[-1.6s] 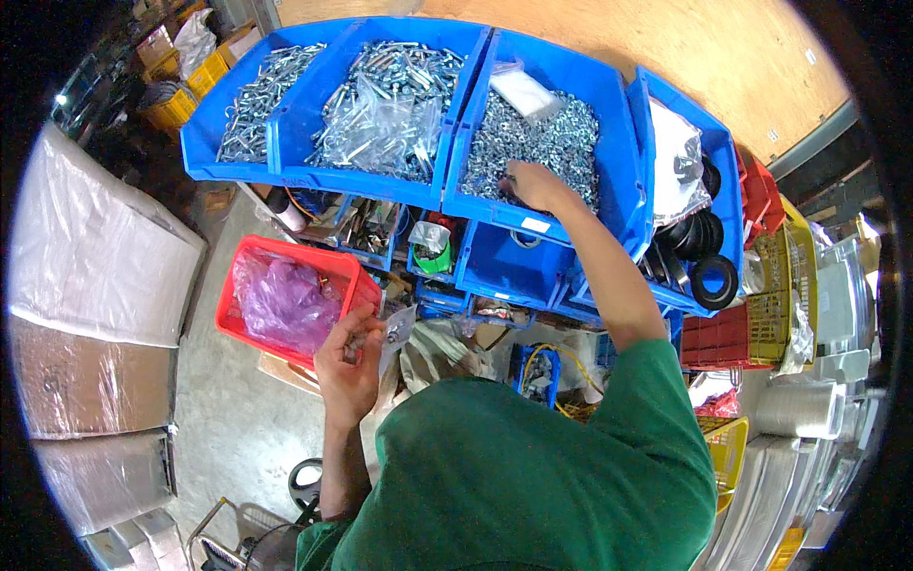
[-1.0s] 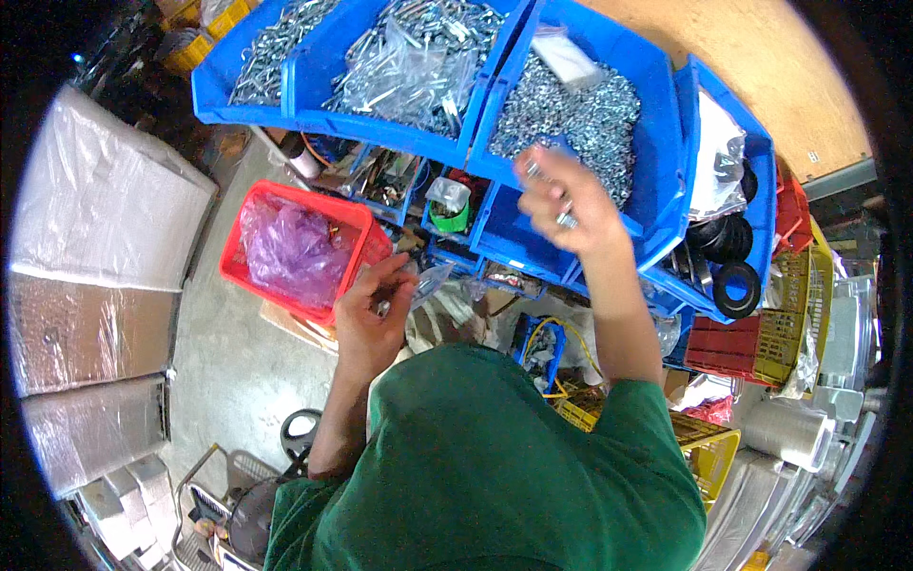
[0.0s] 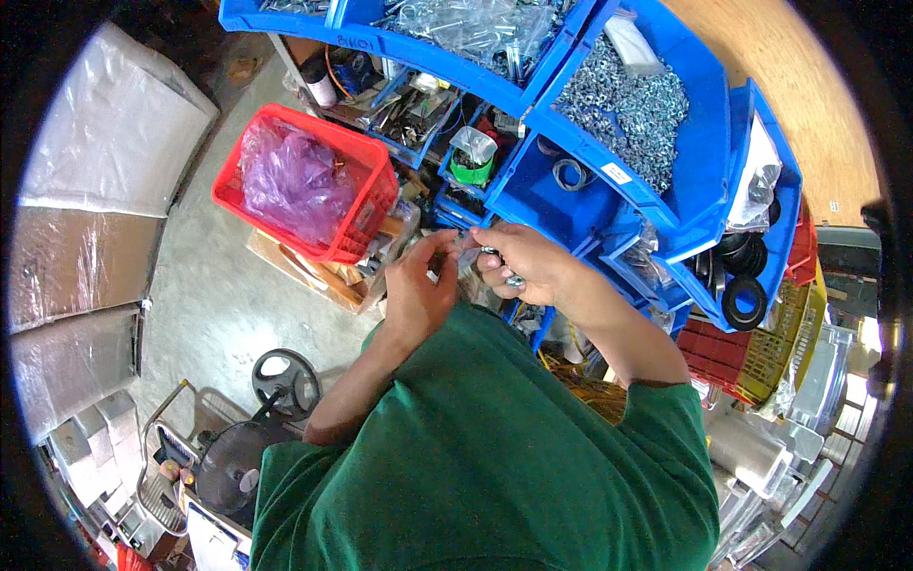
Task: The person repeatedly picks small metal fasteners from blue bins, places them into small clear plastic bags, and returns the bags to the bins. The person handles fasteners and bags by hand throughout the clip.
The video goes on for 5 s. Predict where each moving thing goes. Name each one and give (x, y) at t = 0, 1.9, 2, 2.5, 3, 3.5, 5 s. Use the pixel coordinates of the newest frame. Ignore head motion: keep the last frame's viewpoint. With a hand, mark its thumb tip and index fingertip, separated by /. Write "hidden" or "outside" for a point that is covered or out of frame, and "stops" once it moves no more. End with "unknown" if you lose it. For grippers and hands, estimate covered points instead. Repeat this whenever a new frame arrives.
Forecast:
small clear zip bag of fasteners: (466, 257) (474, 290) (474, 290) (475, 280) (470, 259) (444, 231) (478, 197)
handful of small metal nuts: (511, 278) (507, 317) (507, 316) (534, 302) hidden hidden hidden
left hand: (452, 255)/(450, 237) (460, 283)/(460, 264) (461, 283)/(461, 264) (455, 274)/(455, 257) (448, 260)/(453, 234) (424, 217)/(430, 188) (478, 177)/(476, 156)
right hand: (472, 233)/(468, 248) (473, 279)/(471, 291) (471, 280)/(471, 291) (497, 256)/(484, 267) (591, 93)/(603, 75) (473, 225)/(466, 214) (524, 168)/(519, 166)

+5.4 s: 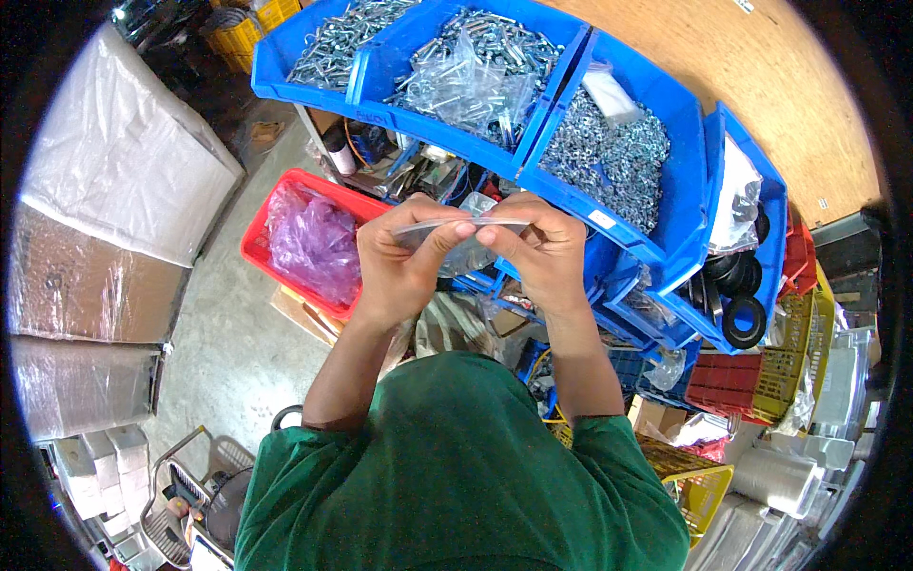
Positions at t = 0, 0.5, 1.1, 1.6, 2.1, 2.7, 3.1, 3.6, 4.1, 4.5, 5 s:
small clear zip bag of fasteners: (465, 246) (463, 242) (471, 239) (471, 238) (532, 203) (584, 142) stops
small clear zip bag of bolts: hidden hidden hidden hidden hidden hidden (467, 84) (459, 47) (468, 7) (533, 96) (471, 194)
left hand: (465, 227)/(463, 220) (467, 218)/(466, 210) (457, 219)/(459, 212) (445, 216)/(442, 216) (478, 221)/(486, 187) (467, 191)/(469, 173) (468, 69)/(440, 59) (452, 20)/(447, 21) outside (520, 27)/(516, 28) (446, 167)/(446, 161)
right hand: (483, 234)/(485, 222) (487, 225)/(491, 212) (505, 220)/(509, 211) (530, 220)/(526, 218) (622, 159)/(599, 158) (651, 143)/(660, 134) (560, 276)/(561, 264) (580, 251)/(579, 242) (578, 169)/(576, 155) (569, 57)/(571, 43) (498, 178)/(488, 171)

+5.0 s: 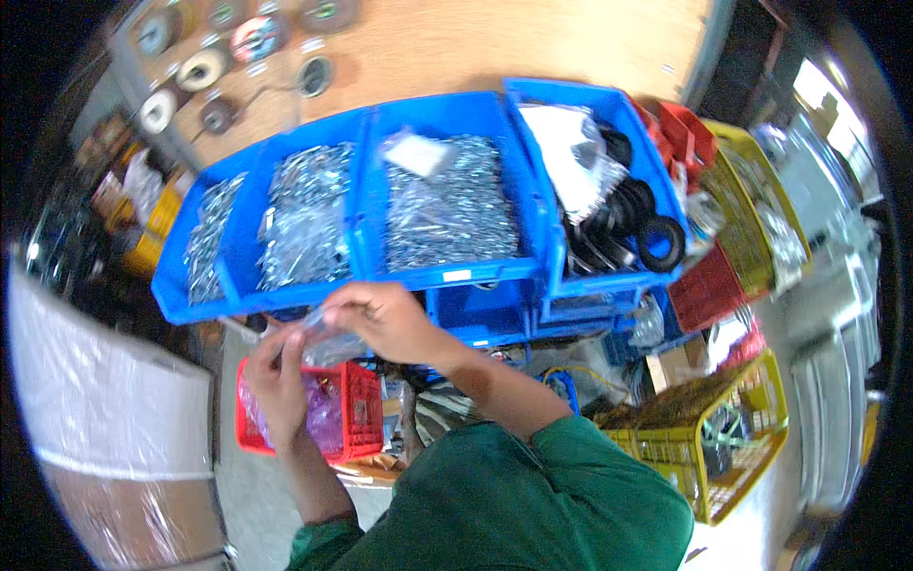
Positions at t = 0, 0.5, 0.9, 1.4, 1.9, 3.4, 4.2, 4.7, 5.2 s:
small clear zip bag of bolts: (327, 340) (373, 392) (409, 389) (428, 395) (425, 403) (422, 368) (414, 390) (421, 396) (431, 394)
left hand: (296, 334)/(298, 327) (354, 387)/(353, 379) (393, 382)/(391, 378) (411, 392)/(408, 385) (411, 403)/(409, 398) (391, 366)/(396, 362) (352, 383)/(358, 365) (362, 391)/(362, 369) (419, 385)/(419, 374)
right hand: (332, 319)/(326, 316) (373, 377)/(375, 372) (416, 375)/(413, 371) (430, 386)/(431, 382) (434, 398)/(433, 390) (450, 334)/(449, 329) (441, 367)/(443, 360) (452, 376)/(452, 372) (447, 391)/(451, 379)

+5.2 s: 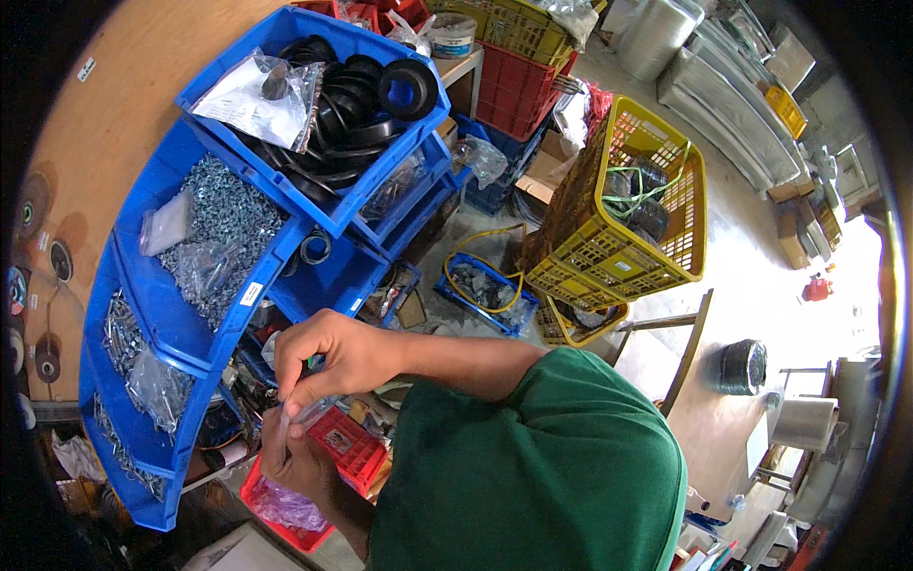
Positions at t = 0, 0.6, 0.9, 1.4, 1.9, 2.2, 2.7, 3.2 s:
small clear zip bag of bolts: (302, 421) (323, 426) (318, 431) (316, 432) (318, 423) (307, 421) (317, 422) (328, 406)
left hand: (287, 424)/(291, 407) (288, 429)/(290, 420) (291, 435)/(290, 425) (289, 433)/(295, 432) (292, 425)/(294, 422) (299, 434)/(294, 432) (296, 432)/(292, 433) (311, 430)/(305, 431)
right hand: (296, 418)/(291, 404) (307, 426)/(300, 418) (309, 432)/(301, 424) (304, 432)/(300, 430) (306, 419)/(303, 416) (306, 421)/(302, 418) (314, 415)/(308, 408) (332, 390)/(329, 386)

